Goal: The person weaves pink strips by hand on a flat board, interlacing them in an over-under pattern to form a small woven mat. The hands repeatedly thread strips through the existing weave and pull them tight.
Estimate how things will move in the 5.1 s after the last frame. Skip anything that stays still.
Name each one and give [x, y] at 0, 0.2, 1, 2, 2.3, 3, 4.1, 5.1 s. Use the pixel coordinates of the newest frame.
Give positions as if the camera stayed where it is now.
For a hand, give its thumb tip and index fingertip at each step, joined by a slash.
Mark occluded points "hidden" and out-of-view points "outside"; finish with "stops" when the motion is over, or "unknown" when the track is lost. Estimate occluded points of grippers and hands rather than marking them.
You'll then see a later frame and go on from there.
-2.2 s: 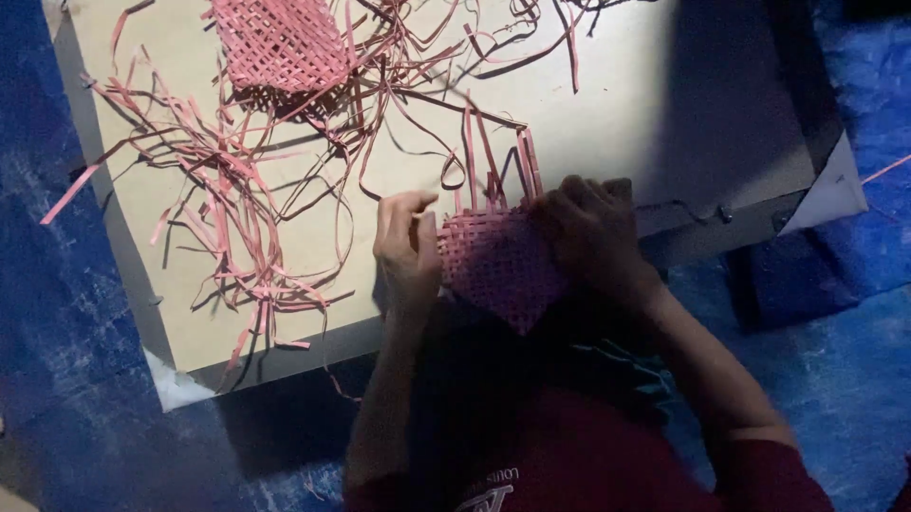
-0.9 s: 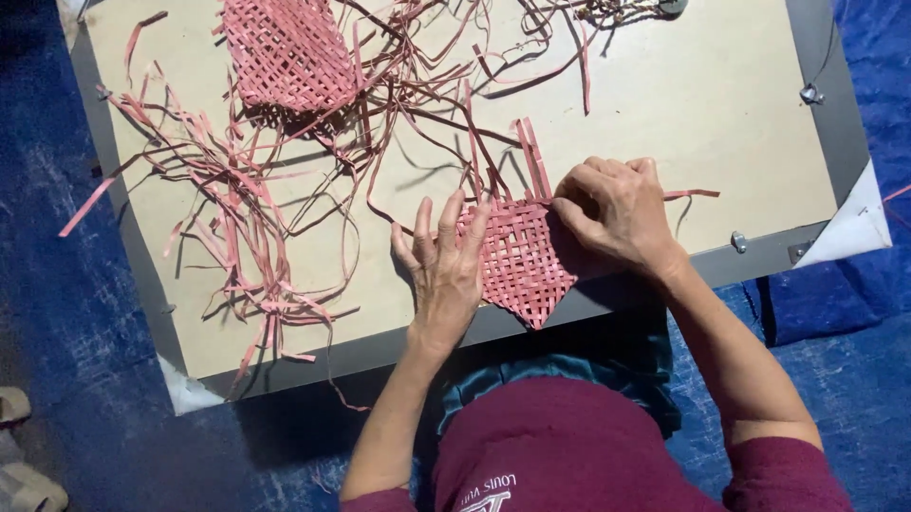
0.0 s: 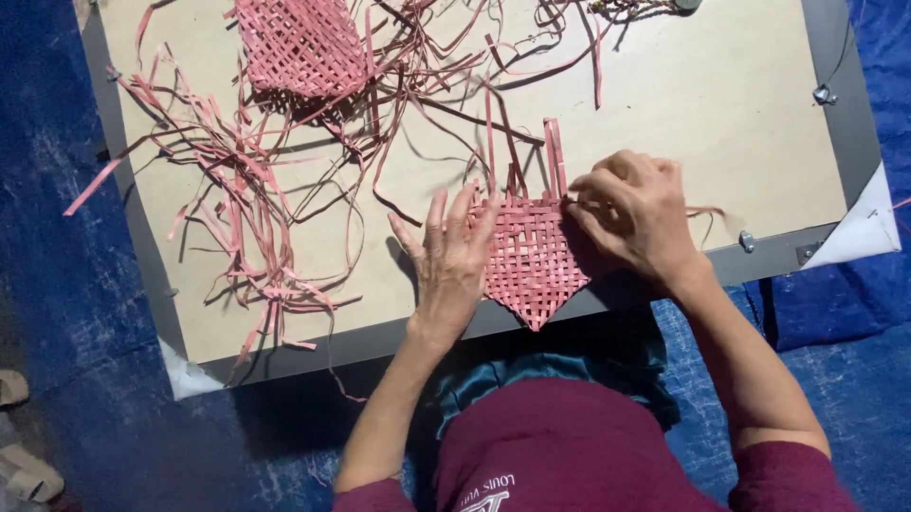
small pink woven mat with loose strip ends: [525, 259] [532, 259] [532, 259] [532, 259] [531, 261] [532, 263] [519, 258] [527, 280]
left hand: [463, 242]/[494, 198] [436, 240]/[441, 201] [479, 248]/[471, 203] [481, 237]/[498, 201] [540, 219]/[556, 197] [562, 206]/[564, 200] [534, 209]/[559, 202] [528, 227]/[525, 171]
right hand: [580, 207]/[581, 191] [619, 245]/[631, 244] outside [626, 229]/[618, 192] [625, 219]/[615, 194] [678, 208]/[681, 185] [591, 235]/[581, 214] [588, 214]/[579, 228]

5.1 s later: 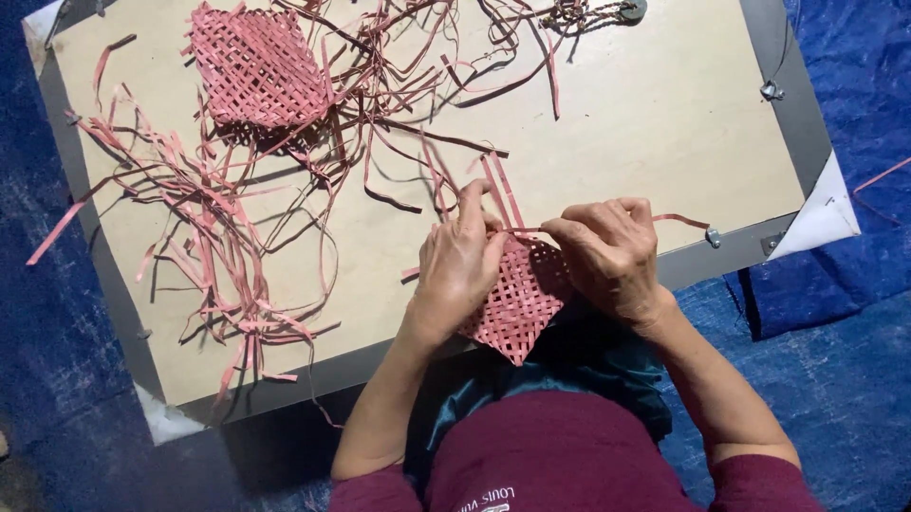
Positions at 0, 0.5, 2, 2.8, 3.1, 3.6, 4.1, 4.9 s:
small pink woven mat with loose strip ends: [505, 292] [503, 304] [513, 305] [516, 312] [516, 315] [518, 316] [520, 317] [516, 333]
left hand: [500, 240]/[493, 185] [504, 250]/[499, 239] [522, 279]/[497, 255] [525, 278]/[498, 259] [516, 264]/[507, 247] [510, 260]/[509, 257] [519, 268]/[509, 249] [515, 282]/[505, 285]
right hand: [557, 223]/[550, 237] [551, 232]/[556, 243] [535, 249]/[527, 245] [525, 266]/[523, 257] [537, 263]/[532, 260] [540, 257]/[532, 260] [548, 262]/[538, 269] [558, 277]/[560, 277]

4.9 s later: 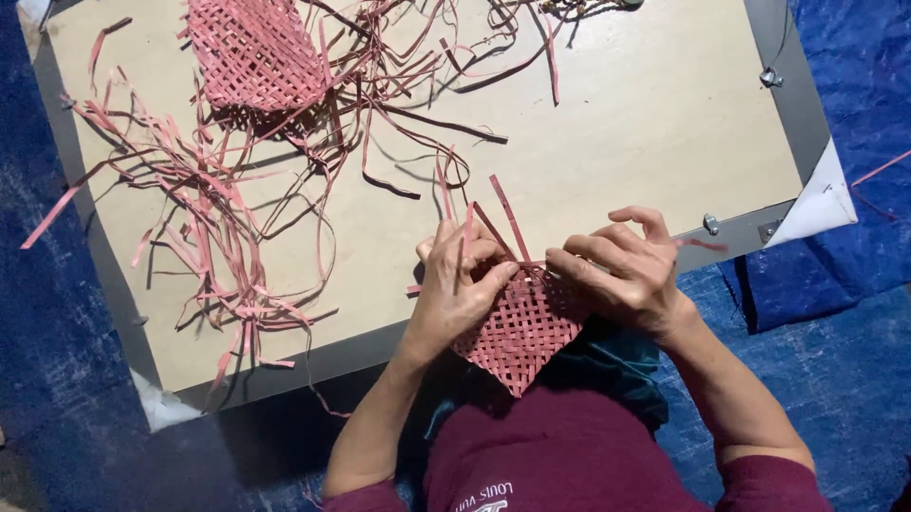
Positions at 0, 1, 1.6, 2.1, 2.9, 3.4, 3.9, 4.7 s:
small pink woven mat with loose strip ends: [512, 319] [546, 337] [535, 325] [485, 284] [527, 303] [530, 295] [503, 277] [498, 285]
left hand: [512, 267]/[502, 271] [543, 304]/[541, 306] [527, 277]/[528, 275] [442, 252]/[446, 251] [494, 259]/[500, 258] [512, 261]/[506, 277] [508, 242]/[504, 265] [511, 240]/[499, 236]
right hand: [555, 260]/[557, 261] [556, 308]/[586, 315] [544, 280]/[555, 299] [567, 295]/[552, 318] [609, 250]/[611, 247] [515, 231]/[531, 224] [513, 225]/[528, 226] [515, 213]/[525, 212]

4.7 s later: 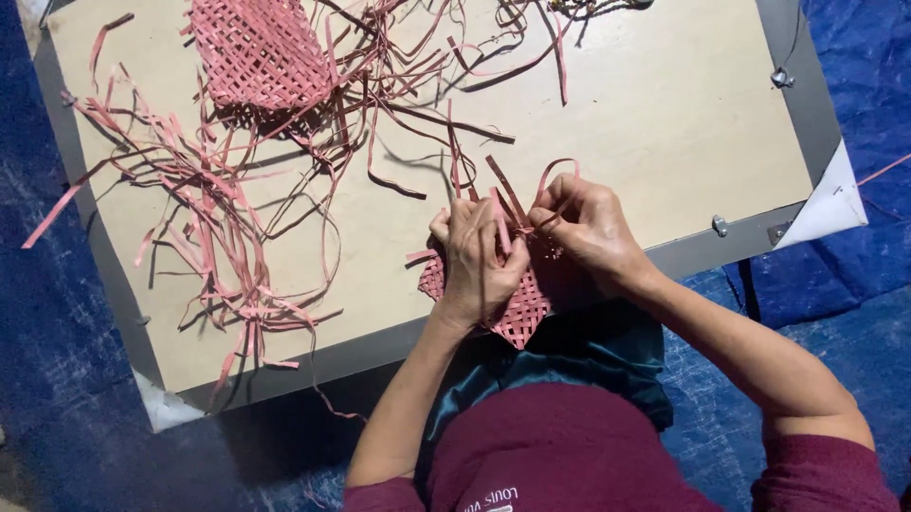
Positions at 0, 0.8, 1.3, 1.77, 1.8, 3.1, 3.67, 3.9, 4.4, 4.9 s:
left hand: [519, 240]/[507, 236] [518, 243]/[514, 216] [519, 254]/[518, 212] [519, 263]/[521, 231] [518, 265]/[519, 232] [522, 250]/[511, 222] [529, 248]/[511, 223] [521, 246]/[505, 223] [513, 243]/[500, 224] [530, 240]/[521, 203]
right hand: [522, 213]/[533, 212] [519, 198]/[525, 212] [528, 215]/[544, 231] [530, 225]/[538, 228] [529, 227]/[538, 230] [534, 243]/[544, 246] [529, 263]/[519, 253] [517, 284]/[532, 271] [579, 358]/[590, 370] [610, 261]/[617, 255]

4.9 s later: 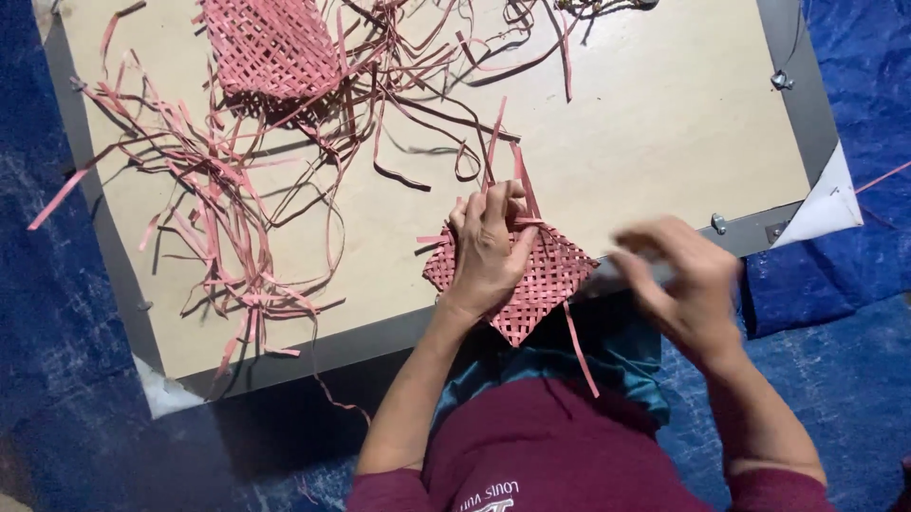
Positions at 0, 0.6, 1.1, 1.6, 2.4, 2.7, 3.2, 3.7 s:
small pink woven mat with loose strip ends: [512, 276] [502, 277] [496, 273] [492, 274] [495, 279] [492, 280] [495, 279] [502, 278]
left hand: [531, 231]/[523, 193] [502, 238]/[517, 173] [494, 234]/[512, 215] [500, 233]/[516, 207] [520, 234]/[517, 226] [518, 233]/[510, 234] [517, 225]/[513, 232] [520, 220]/[515, 232]
right hand: [610, 250]/[617, 244] [528, 210]/[524, 207] [534, 212]/[524, 209] [531, 208]/[527, 208] [526, 220]/[533, 224] [520, 219]/[526, 223] [542, 227]/[531, 230] [572, 344]/[547, 333]

